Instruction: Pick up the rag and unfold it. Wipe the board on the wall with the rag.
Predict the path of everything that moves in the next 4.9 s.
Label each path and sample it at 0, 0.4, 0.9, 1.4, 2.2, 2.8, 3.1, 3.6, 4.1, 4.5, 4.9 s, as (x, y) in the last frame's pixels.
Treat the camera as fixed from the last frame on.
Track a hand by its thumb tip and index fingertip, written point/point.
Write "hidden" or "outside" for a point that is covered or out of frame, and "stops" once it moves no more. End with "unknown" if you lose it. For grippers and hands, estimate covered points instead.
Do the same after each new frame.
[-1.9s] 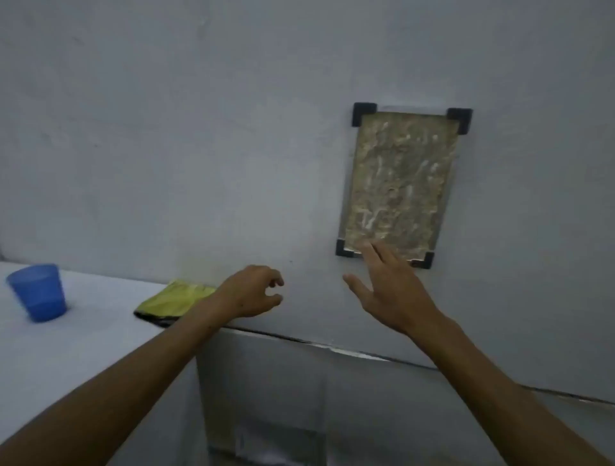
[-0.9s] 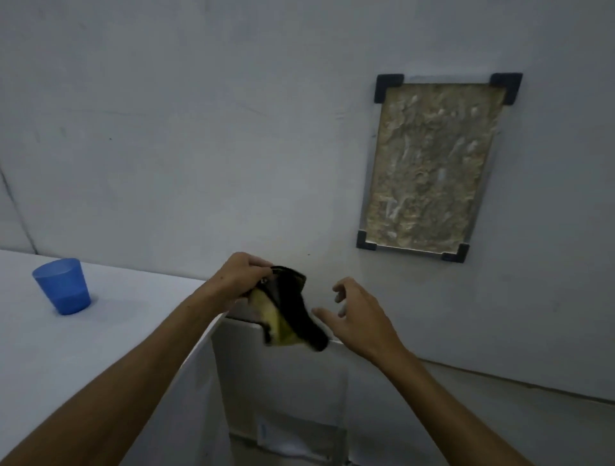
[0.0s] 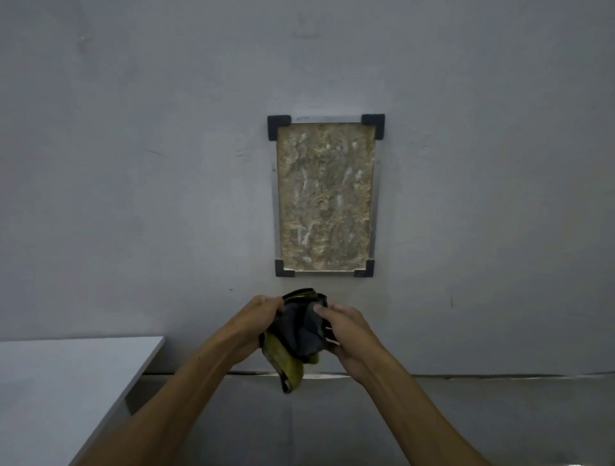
yellow and dark grey rag: (296, 334) (301, 328) (354, 341) (354, 286) (406, 208) (387, 218) (387, 228) (385, 210) (382, 221) (385, 217) (390, 225)
left hand: (281, 309)/(287, 316) (296, 305)/(294, 301) (326, 280)/(337, 264) (363, 244)/(369, 262) (308, 140)/(307, 108) (309, 142)/(308, 106) (308, 140)/(308, 106) (309, 137)/(309, 105) (313, 135)/(310, 106) (313, 122)/(313, 104) (313, 128)/(313, 103)
right hand: (315, 307)/(309, 311) (329, 285)/(322, 287) (345, 249)/(336, 259) (374, 198)/(352, 201) (374, 130)/(365, 116) (359, 150)/(356, 146) (361, 146)/(358, 145) (365, 128)/(361, 128) (361, 138)/(356, 134) (371, 129)/(368, 128) (358, 146)/(356, 146)

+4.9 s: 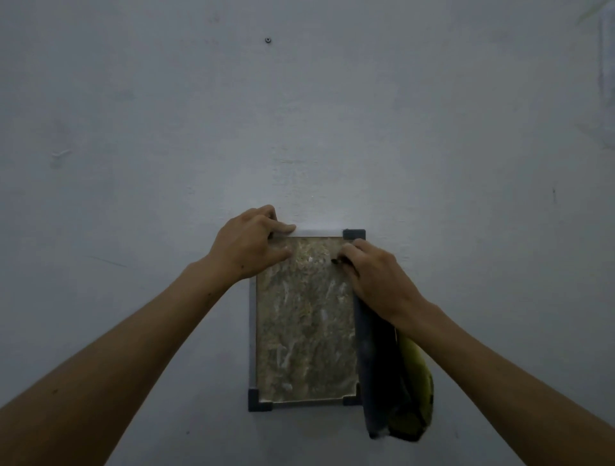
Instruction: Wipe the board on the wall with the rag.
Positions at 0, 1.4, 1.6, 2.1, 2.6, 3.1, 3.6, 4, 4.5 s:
yellow and dark grey rag: (392, 367) (388, 388) (404, 374) (395, 380) (378, 380) (401, 380) (377, 404) (374, 391) (380, 391)
left hand: (295, 243)/(296, 218) (297, 251)/(294, 218) (297, 252)/(294, 218) (299, 252)/(293, 219) (298, 255)/(293, 221) stops
right hand: (342, 261)/(340, 260) (341, 278)/(338, 277) (344, 264)/(342, 264) (346, 272)/(348, 274) (351, 274)/(352, 272) (353, 273)/(355, 272) (337, 288)/(340, 292) (356, 275)/(356, 278) (337, 284)/(340, 284)

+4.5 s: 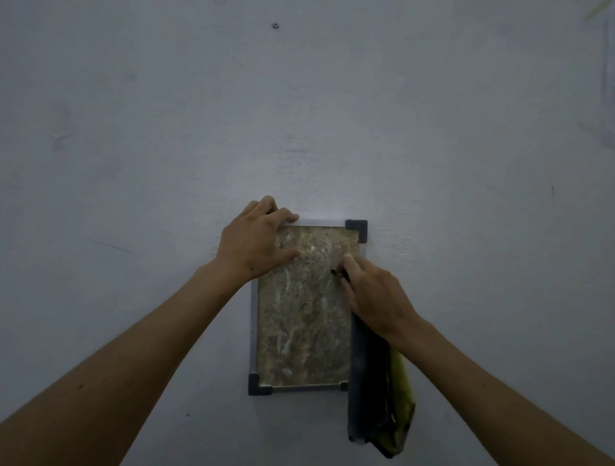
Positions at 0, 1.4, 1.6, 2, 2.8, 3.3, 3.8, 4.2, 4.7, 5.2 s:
yellow and dark grey rag: (379, 377) (366, 383) (371, 376) (370, 374) (366, 388) (387, 332) (349, 371) (354, 377) (333, 375) (369, 342)
right hand: (339, 273)/(341, 273) (344, 271)/(344, 269) (340, 267)/(338, 258) (333, 266)/(334, 263) (324, 303)/(324, 302) (329, 261)/(324, 255) (328, 276)/(328, 275) (329, 274)/(335, 275) (326, 260)/(330, 263) (341, 231)/(345, 236)

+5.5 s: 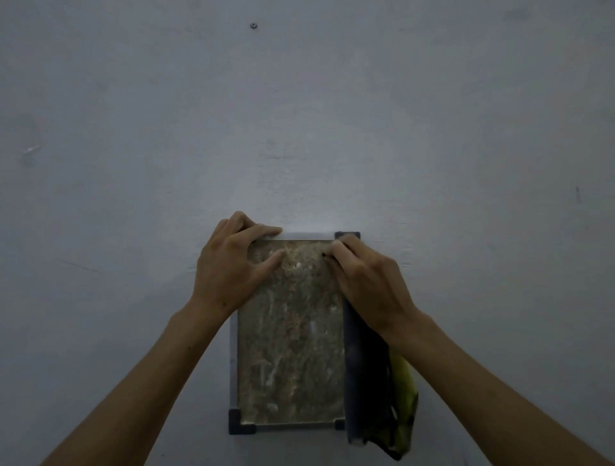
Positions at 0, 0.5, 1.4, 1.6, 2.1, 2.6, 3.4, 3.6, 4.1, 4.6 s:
yellow and dark grey rag: (377, 375) (362, 373) (331, 387) (326, 381) (313, 385) (328, 386) (315, 390) (305, 388) (304, 388) (330, 386)
left hand: (283, 250)/(276, 227) (284, 250)/(278, 227) (280, 244)/(277, 221) (281, 244)/(277, 221) (280, 244)/(276, 221) (280, 239)/(277, 222) (280, 242)/(276, 223) (276, 245)/(277, 222) (257, 251)/(267, 225) (260, 244)/(264, 225)
right hand: (333, 254)/(332, 256) (326, 250)/(323, 250) (306, 265)/(306, 264) (313, 249)/(311, 248) (316, 247)/(319, 251) (317, 243)/(316, 247) (290, 249)/(294, 250) (324, 239)/(323, 246) (300, 243)/(300, 250) (310, 251)/(312, 257)

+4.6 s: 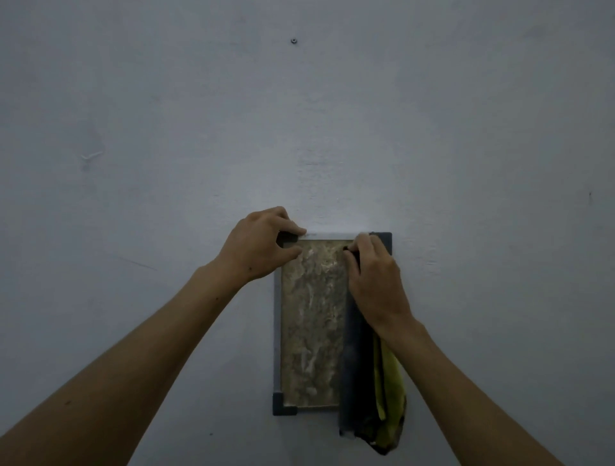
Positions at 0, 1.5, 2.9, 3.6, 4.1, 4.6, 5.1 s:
yellow and dark grey rag: (371, 371) (361, 376) (342, 376) (304, 365) (275, 351) (264, 348) (275, 370)
left hand: (303, 244)/(305, 226) (304, 241)/(305, 227) (304, 246)/(305, 227) (330, 281)/(317, 253) (285, 251)/(286, 239) (283, 249)/(288, 235) (291, 268)/(296, 262)
right hand: (348, 250)/(350, 255) (343, 269)/(340, 268) (326, 268)/(327, 267) (317, 257)/(311, 261) (319, 243)/(311, 247) (360, 243)/(351, 235) (358, 237)/(351, 235)

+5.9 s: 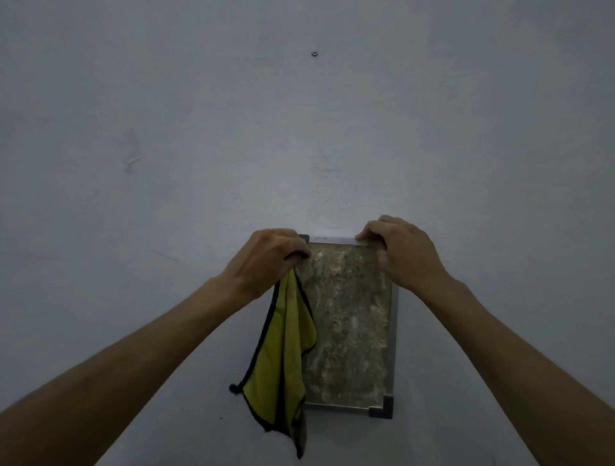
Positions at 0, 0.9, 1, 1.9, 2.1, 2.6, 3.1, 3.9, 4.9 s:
yellow and dark grey rag: (282, 356) (297, 353) (298, 366) (304, 350) (302, 356) (310, 356) (317, 368) (297, 368) (278, 379)
left hand: (304, 255)/(309, 251) (306, 251)/(308, 244) (312, 269)/(318, 262) (312, 247)/(318, 242) (320, 254)/(327, 252) (323, 249)/(331, 245) (337, 267)/(342, 263) (319, 272)/(328, 269) (301, 285)/(308, 280)
right hand: (380, 241)/(360, 237) (379, 241)/(359, 236) (379, 240)/(359, 237) (380, 238)/(361, 235) (380, 238)/(362, 235) (378, 238)/(368, 237) (376, 239)/(373, 239) stops

